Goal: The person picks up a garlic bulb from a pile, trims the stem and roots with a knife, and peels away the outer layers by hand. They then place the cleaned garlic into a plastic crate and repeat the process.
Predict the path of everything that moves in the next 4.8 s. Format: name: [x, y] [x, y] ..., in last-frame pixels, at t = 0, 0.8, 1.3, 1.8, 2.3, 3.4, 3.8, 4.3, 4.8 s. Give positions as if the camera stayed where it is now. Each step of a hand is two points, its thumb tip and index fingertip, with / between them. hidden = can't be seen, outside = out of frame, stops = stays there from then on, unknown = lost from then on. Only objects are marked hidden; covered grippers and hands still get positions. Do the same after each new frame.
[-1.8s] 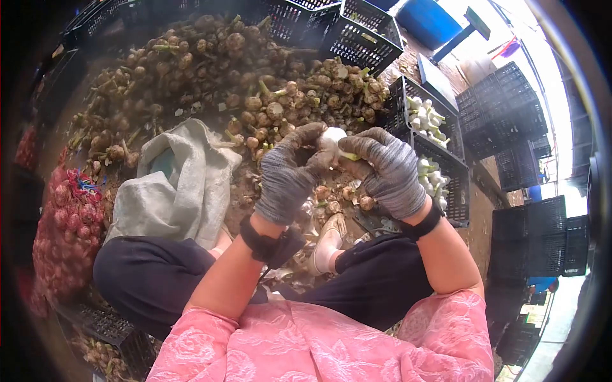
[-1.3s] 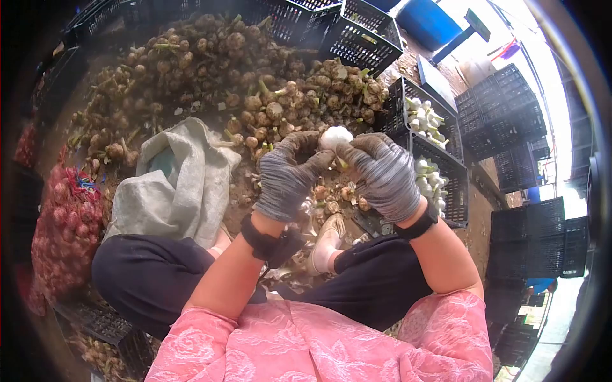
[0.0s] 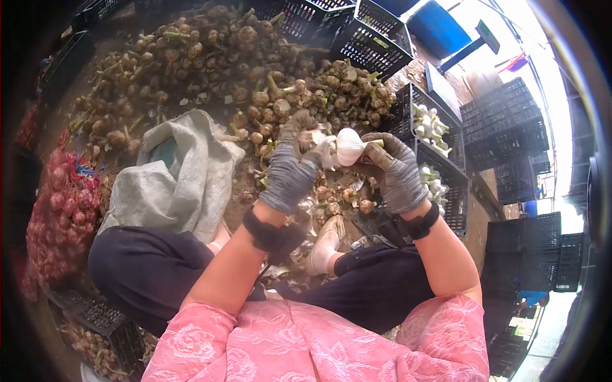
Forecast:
white garlic bulb with thin stem: [349, 146] [390, 157] hidden hidden hidden hidden hidden hidden hidden
large garlic bulb with thick green stem: hidden hidden hidden [301, 154] [344, 161] [350, 164] [342, 179] [342, 160] [324, 156]
left hand: [322, 149]/[312, 126] [335, 202]/[335, 199] [293, 211]/[296, 199] [306, 169]/[296, 147] [359, 181]/[351, 140] [350, 168]/[351, 142] [304, 134]/[368, 154] [351, 181]/[341, 133] [326, 171]/[323, 122]
right hand: [370, 146]/[365, 139] [403, 158]/[401, 158] [329, 153]/[324, 143] [318, 150]/[311, 143] [359, 152]/[359, 145] [374, 165]/[371, 139] [370, 181]/[361, 154] [374, 158]/[362, 154] [421, 125]/[406, 124]

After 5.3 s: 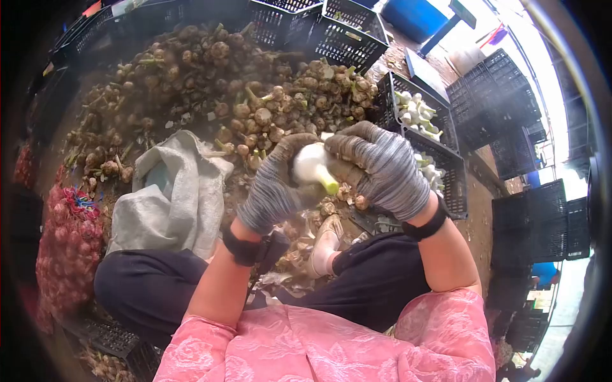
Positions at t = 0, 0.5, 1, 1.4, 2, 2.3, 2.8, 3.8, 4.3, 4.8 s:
large garlic bulb with thick green stem: [312, 164] [327, 158] [300, 162] [293, 155] [298, 151] [289, 158] [256, 160] hidden hidden hidden
brown-skinned garlic bulb with stem: hidden hidden hidden hidden hidden hidden hidden [341, 192] [321, 169] [321, 169]
left hand: [331, 192]/[318, 141] [312, 191]/[310, 133] [286, 172]/[316, 144] [313, 179]/[299, 142] [299, 167]/[299, 128] [259, 140]/[299, 131] [237, 140]/[261, 119] [283, 158]/[283, 148] [338, 183]/[325, 157] [342, 192]/[322, 148]
right hand: [338, 165]/[338, 148] [345, 145]/[343, 142] [346, 128]/[331, 130] [338, 138]/[331, 135] [323, 156]/[325, 137] [321, 152]/[318, 140] [323, 195]/[316, 175] [347, 189]/[346, 186] [332, 159]/[333, 151] [336, 160]/[334, 150]

